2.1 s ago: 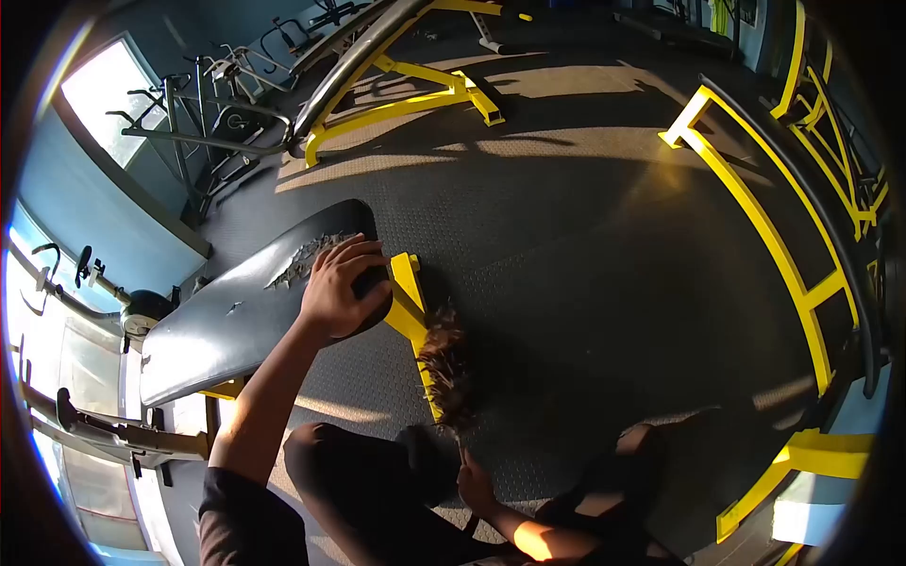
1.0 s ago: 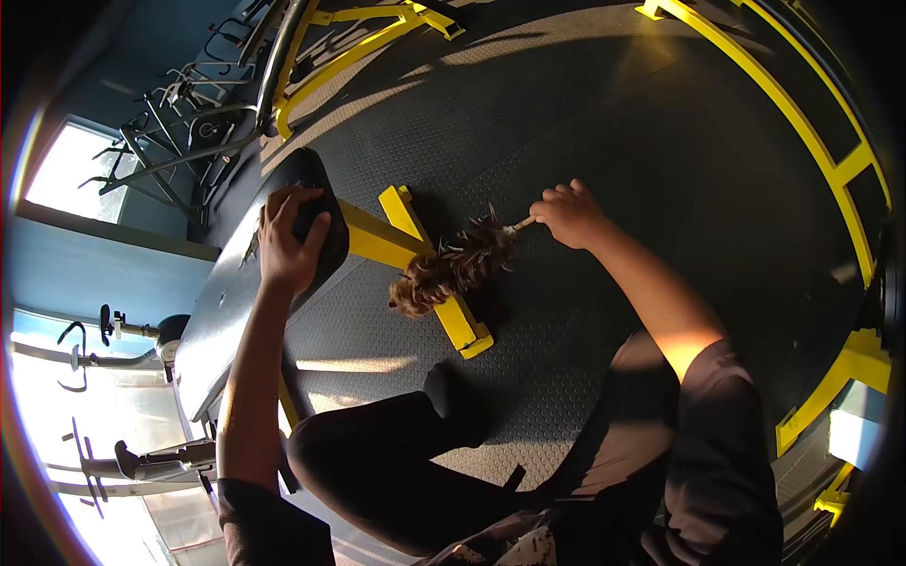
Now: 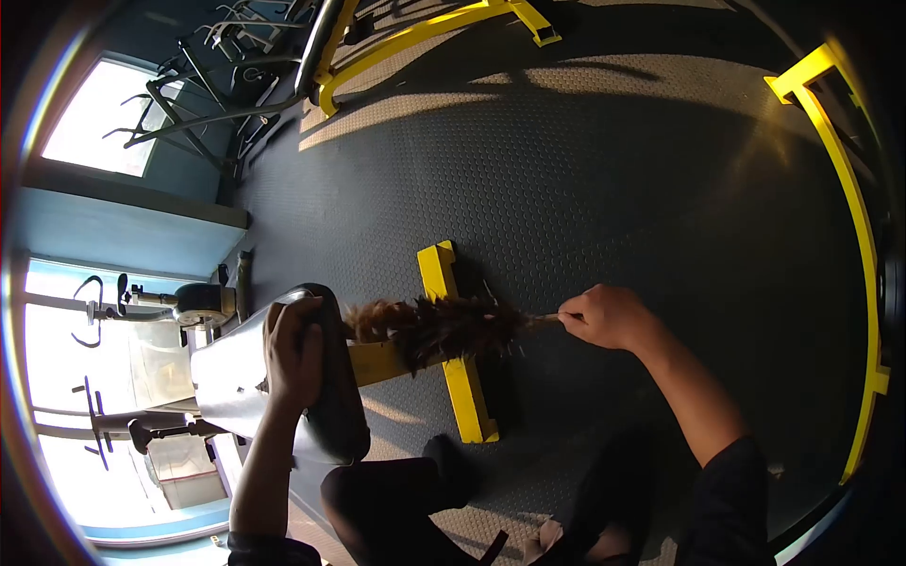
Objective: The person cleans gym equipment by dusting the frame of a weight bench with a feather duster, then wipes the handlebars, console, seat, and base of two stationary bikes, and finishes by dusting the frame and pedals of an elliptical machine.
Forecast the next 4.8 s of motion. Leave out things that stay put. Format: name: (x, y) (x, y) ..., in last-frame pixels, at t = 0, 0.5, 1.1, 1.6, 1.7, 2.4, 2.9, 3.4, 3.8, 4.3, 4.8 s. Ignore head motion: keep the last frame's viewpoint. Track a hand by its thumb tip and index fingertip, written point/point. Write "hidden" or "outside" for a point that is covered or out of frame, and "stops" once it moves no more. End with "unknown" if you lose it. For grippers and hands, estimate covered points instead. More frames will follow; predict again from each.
brown feather duster: (446, 327) (450, 270) (478, 288) (496, 437) (472, 455) (410, 421) (362, 424) (280, 417) (251, 420) (248, 423) (239, 426)
left hand: (313, 331)/(313, 303) (313, 330)/(314, 310) (310, 327)/(311, 305) (329, 455)/(307, 414) (314, 489)/(281, 459) (232, 429)/(214, 421) (233, 437)/(216, 429) (337, 475)/(341, 480) stops
right hand: (565, 317)/(568, 317) (536, 248)/(541, 252) (577, 331)/(578, 335) (533, 508)/(535, 503) (508, 523)/(515, 517) (447, 474)/(440, 456) (406, 491)/(396, 474) (287, 478)/(279, 462) (258, 464)/(252, 447) (263, 447)/(252, 438) (250, 464)/(241, 455)

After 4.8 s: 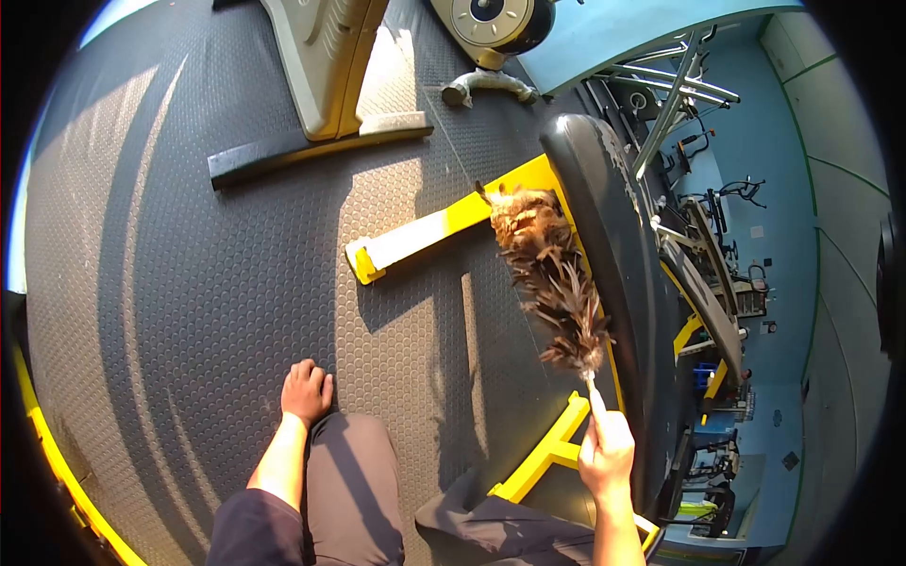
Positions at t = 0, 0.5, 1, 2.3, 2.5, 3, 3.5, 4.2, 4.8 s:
brown feather duster: (555, 286) (520, 230) (467, 251) (518, 222) (470, 246) (491, 234) (398, 346) (430, 162) (421, 201)
left hand: (329, 380)/(321, 378) (328, 345)/(325, 331) (364, 331)/(355, 307) (374, 362)/(363, 329) (368, 345)/(354, 329) (361, 327)/(353, 313) (331, 312)/(325, 295) (325, 303)/(319, 287) (333, 307)/(323, 290)
right hand: (596, 428)/(596, 393) (544, 357)/(553, 327) (498, 352)/(500, 325) (461, 261)/(457, 252) (425, 287)/(421, 287) (459, 257)/(450, 258) (397, 472)/(407, 445) (400, 192)/(384, 206) (381, 267)/(399, 253)

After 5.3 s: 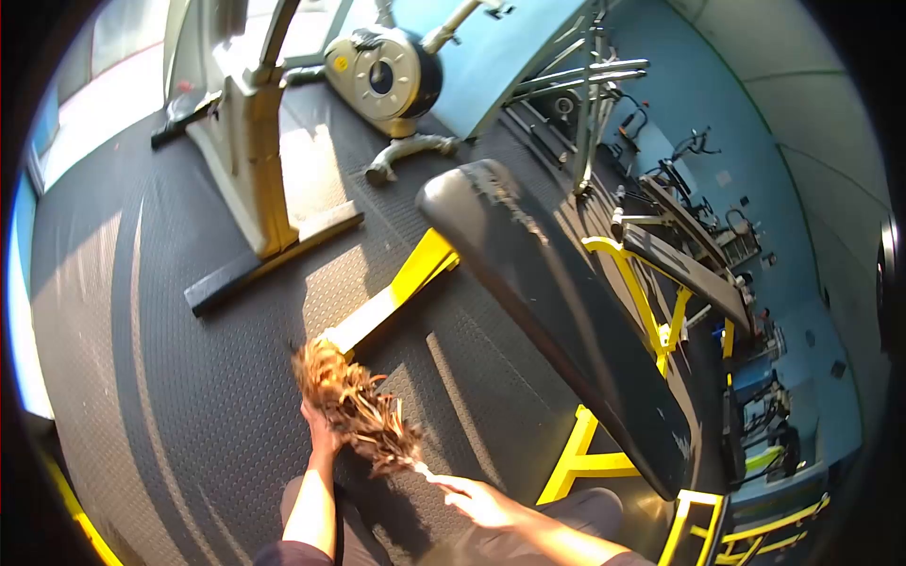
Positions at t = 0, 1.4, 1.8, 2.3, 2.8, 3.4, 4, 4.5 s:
brown feather duster: (361, 413) outside outside (701, 546) (729, 472) (731, 359) (683, 233) (666, 197)
right hand: (447, 499)/(432, 476) outside outside outside (750, 475)/(747, 481) (738, 372)/(739, 378) (699, 259)/(696, 260) (688, 215)/(688, 224)

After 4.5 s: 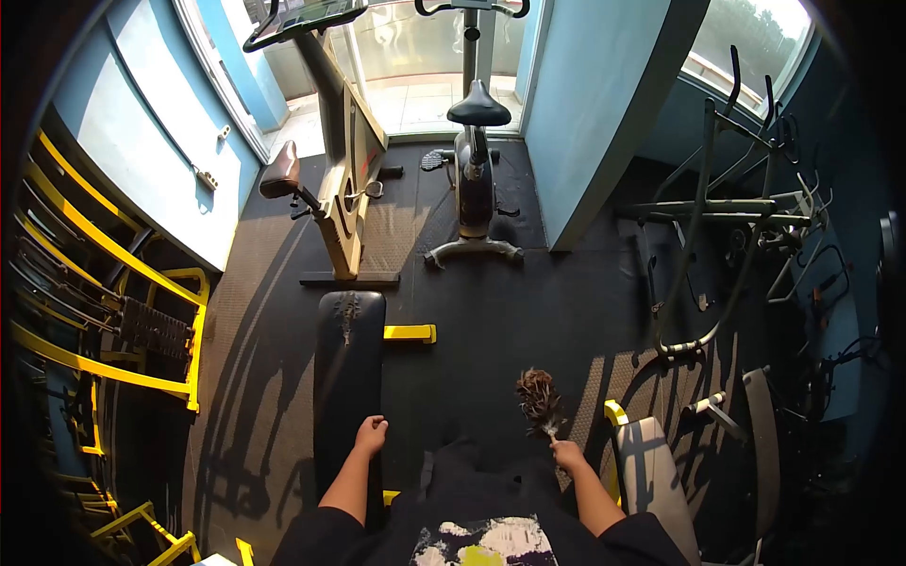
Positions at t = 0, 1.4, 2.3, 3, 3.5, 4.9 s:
brown feather duster: (539, 405) (379, 348) (422, 346) (456, 332) (501, 347) (292, 197)
left hand: (385, 422)/(382, 418) (388, 329)/(362, 307) (386, 332)/(365, 301) (395, 328)/(367, 299) (372, 350)/(371, 364) (313, 239)/(310, 240)
right hand: (552, 442)/(548, 451) (369, 393)/(368, 395) (433, 391)/(432, 393) (477, 367)/(480, 374) (523, 392)/(530, 397) (372, 171)/(366, 172)

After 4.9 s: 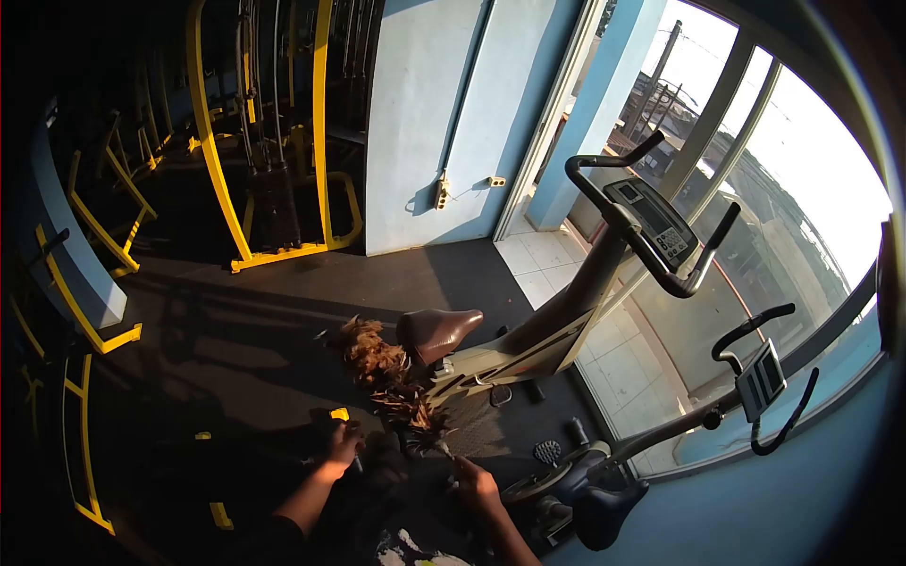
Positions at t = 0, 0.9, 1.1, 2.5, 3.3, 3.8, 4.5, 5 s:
brown feather duster: (392, 385) (430, 287) (441, 280) (425, 304) (471, 338) (526, 318) (693, 266) (737, 240)
left hand: (359, 429)/(360, 423) (419, 339)/(401, 326) (418, 337)/(389, 327) (363, 317)/(358, 313) (418, 324)/(415, 310) (455, 322)/(457, 305) (637, 257)/(645, 231) (665, 256)/(658, 255)
right hand: (457, 471)/(458, 460) (504, 308)/(496, 306) (511, 297)/(505, 296) (478, 370)/(480, 361) (462, 401)/(461, 410) (523, 389)/(516, 399) (708, 348)/(702, 353) (746, 309)/(742, 315)

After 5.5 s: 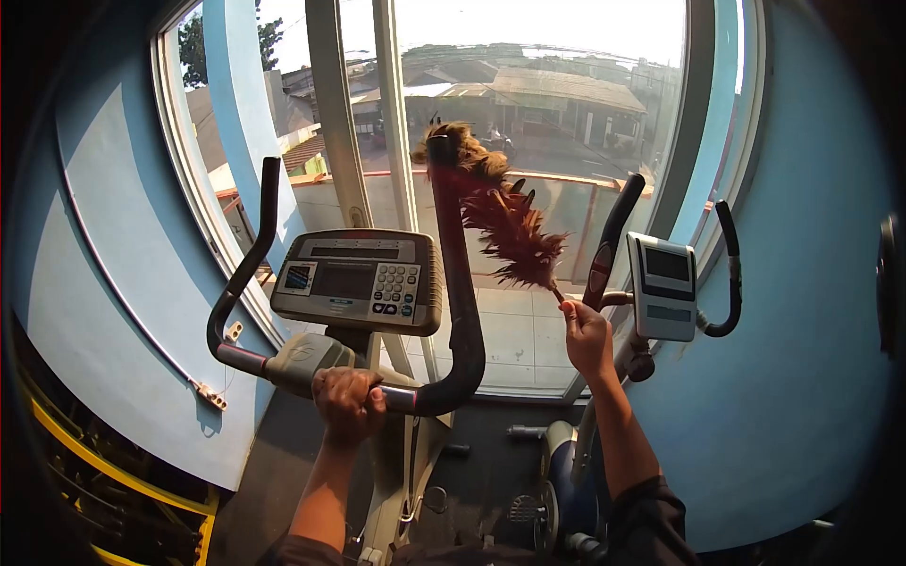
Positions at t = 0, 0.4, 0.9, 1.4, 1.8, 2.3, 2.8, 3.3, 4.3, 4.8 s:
brown feather duster: (495, 212) (485, 321) (409, 431) (424, 466) (231, 417) (224, 294) (303, 174) (285, 326) (304, 267) (469, 141)
left hand: (380, 390)/(375, 386) (377, 391)/(377, 385) (377, 398)/(361, 375) (309, 430)/(293, 405) (195, 486)/(179, 462) (277, 443)/(240, 400) (296, 385)/(288, 359) (300, 397)/(279, 374) (297, 350)/(290, 338) (299, 349)/(294, 338)
right hand: (567, 301)/(565, 302) (555, 420)/(551, 423) (473, 512)/(470, 510) (521, 534)/(520, 533) (371, 468)/(347, 451) (314, 297)/(310, 290) (376, 196)/(369, 192) (392, 289)/(369, 288) (418, 288)/(382, 267) (535, 262)/(532, 236)

